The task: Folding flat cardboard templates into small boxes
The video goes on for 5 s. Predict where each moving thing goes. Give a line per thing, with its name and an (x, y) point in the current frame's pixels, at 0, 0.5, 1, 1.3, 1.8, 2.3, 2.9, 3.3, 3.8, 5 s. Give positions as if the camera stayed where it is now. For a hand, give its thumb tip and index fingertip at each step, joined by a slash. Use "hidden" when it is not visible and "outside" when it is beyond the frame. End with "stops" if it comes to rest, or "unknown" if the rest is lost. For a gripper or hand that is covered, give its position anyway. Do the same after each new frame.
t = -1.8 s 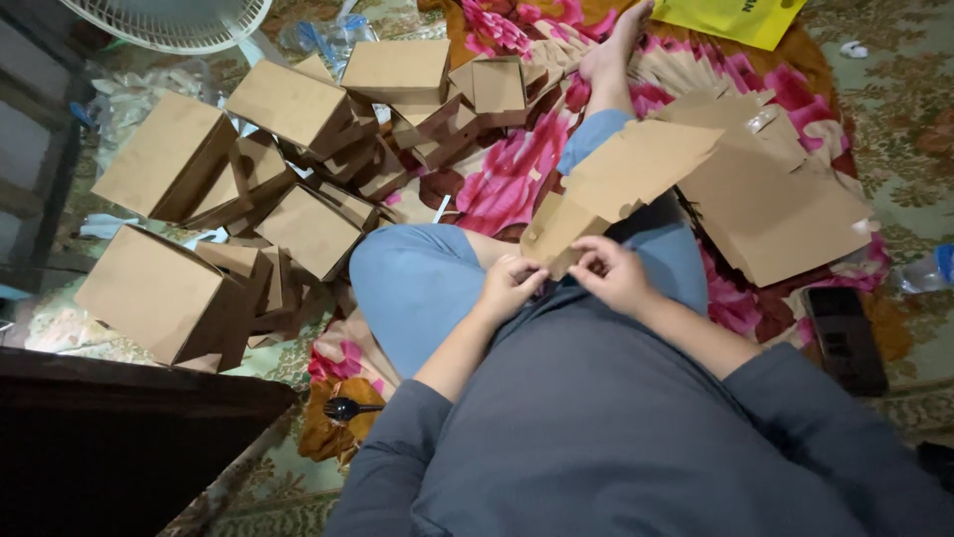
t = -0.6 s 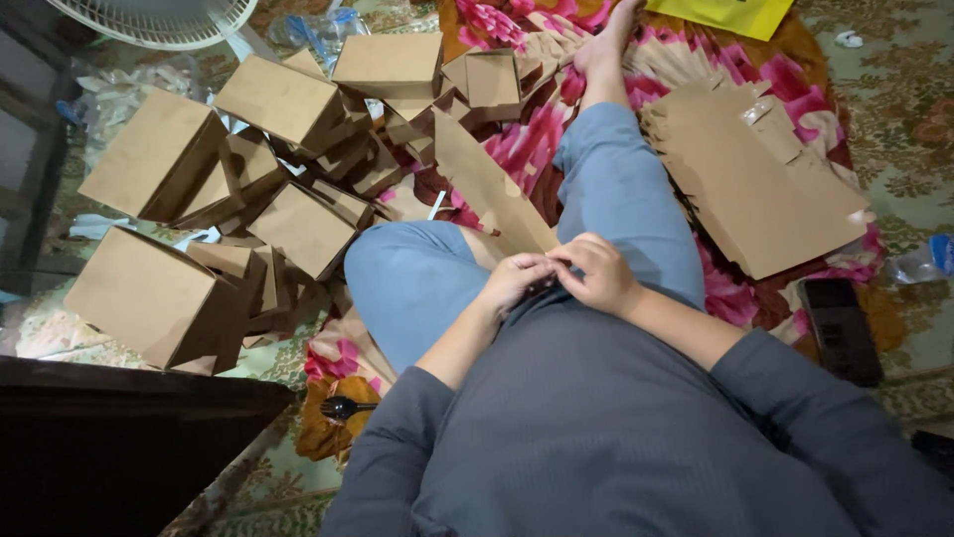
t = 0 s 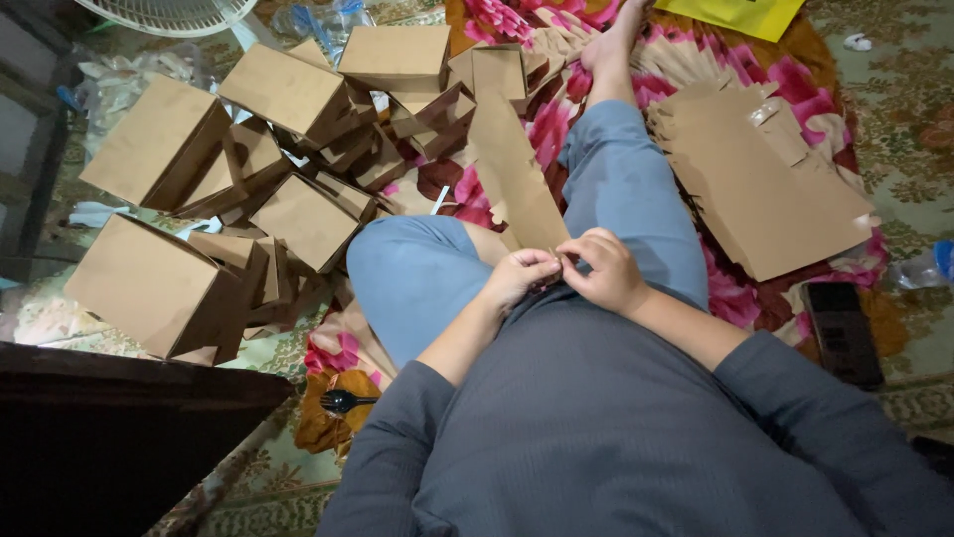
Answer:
brown cardboard box template: (517, 186) (537, 192) (529, 192) (529, 190) (532, 191) (527, 191) (520, 194) (519, 195) (514, 195) (510, 195)
right hand: (562, 257)/(559, 248) (562, 258)/(561, 250) (557, 264)/(553, 258) stops

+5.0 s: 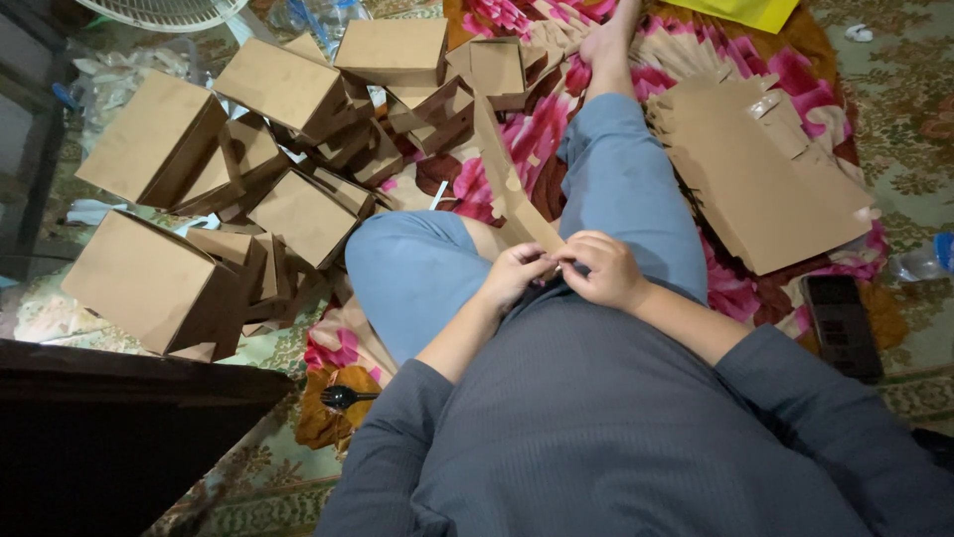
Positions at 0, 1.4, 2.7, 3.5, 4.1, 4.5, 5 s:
brown cardboard box template: (508, 191) (501, 189) (497, 187) (496, 218) (494, 211) (490, 212) (484, 210)

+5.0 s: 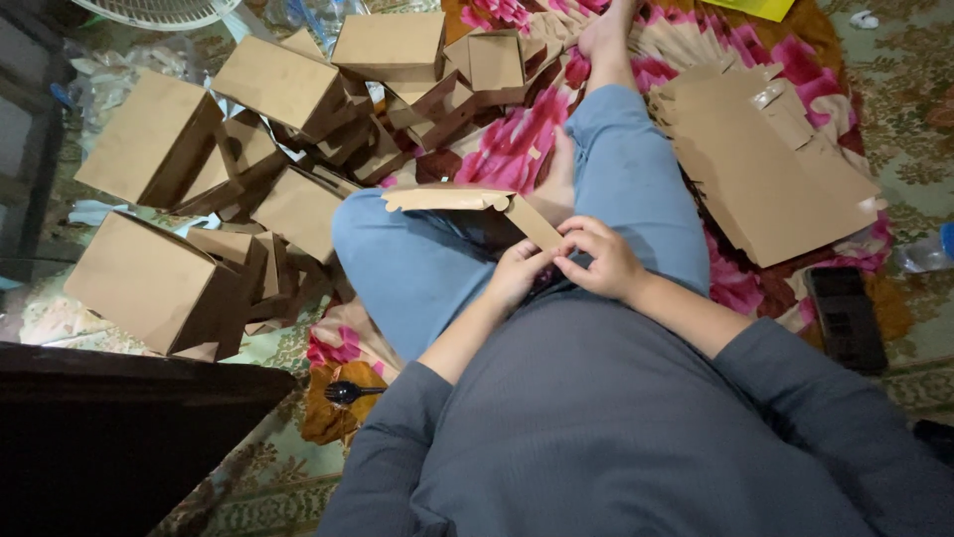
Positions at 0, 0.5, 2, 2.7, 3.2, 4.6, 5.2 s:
brown cardboard box template: (484, 206) (490, 177) (581, 141) (585, 187) (583, 229) (550, 239) (556, 233)
left hand: (559, 250)/(559, 250) (560, 244)/(559, 242) (538, 222)/(519, 196) (548, 241)/(542, 213) (443, 224)/(487, 233) (511, 280)/(510, 268) (526, 309)/(528, 287)
right hand: (555, 257)/(562, 253) (555, 256)/(560, 251) (655, 183)/(649, 182) (646, 209)/(629, 187) (639, 293)/(653, 240) (611, 268)/(632, 223) (616, 285)/(622, 246)

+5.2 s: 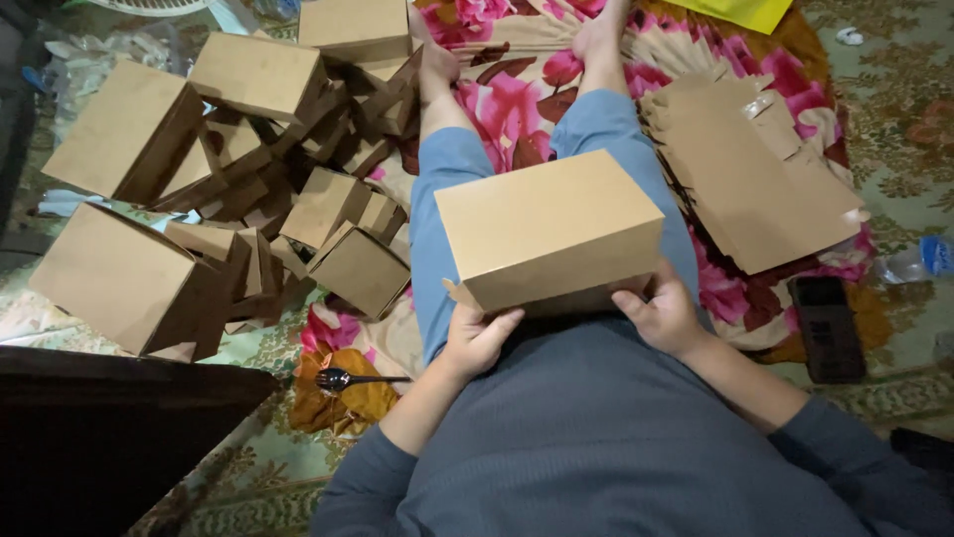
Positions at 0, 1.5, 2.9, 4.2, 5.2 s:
brown cardboard box template: (549, 236) (584, 246) (552, 243) (528, 238) (533, 235)
left hand: (517, 312)/(520, 289) (526, 296)/(529, 290) (562, 316)/(551, 277) (565, 318)/(568, 307) (586, 309)/(576, 290)
right hand: (608, 288)/(614, 250) (631, 259)/(629, 282) (664, 264)/(662, 256) (590, 297)/(599, 311) (592, 302)/(607, 300)

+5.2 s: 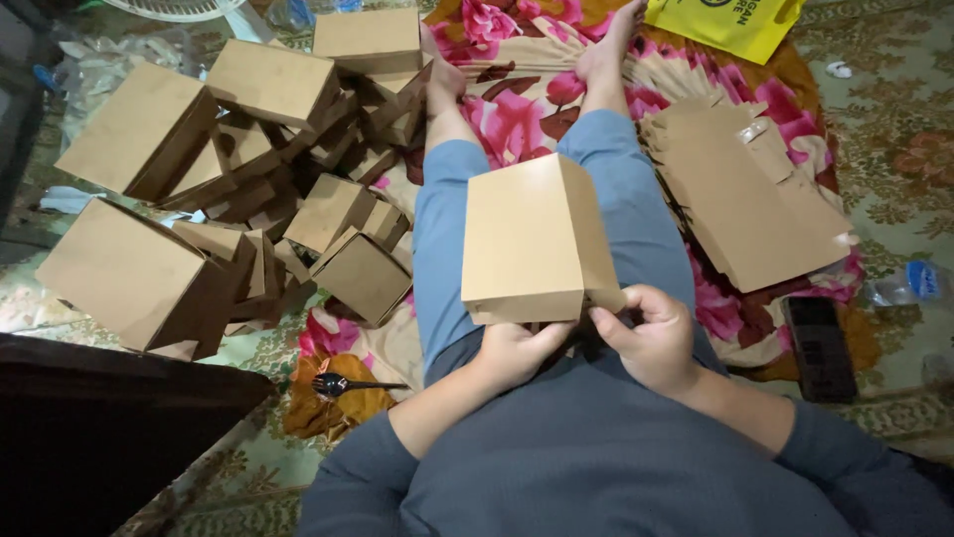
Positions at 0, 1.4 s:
left hand: (586, 316)/(576, 298) (565, 316)/(562, 306)

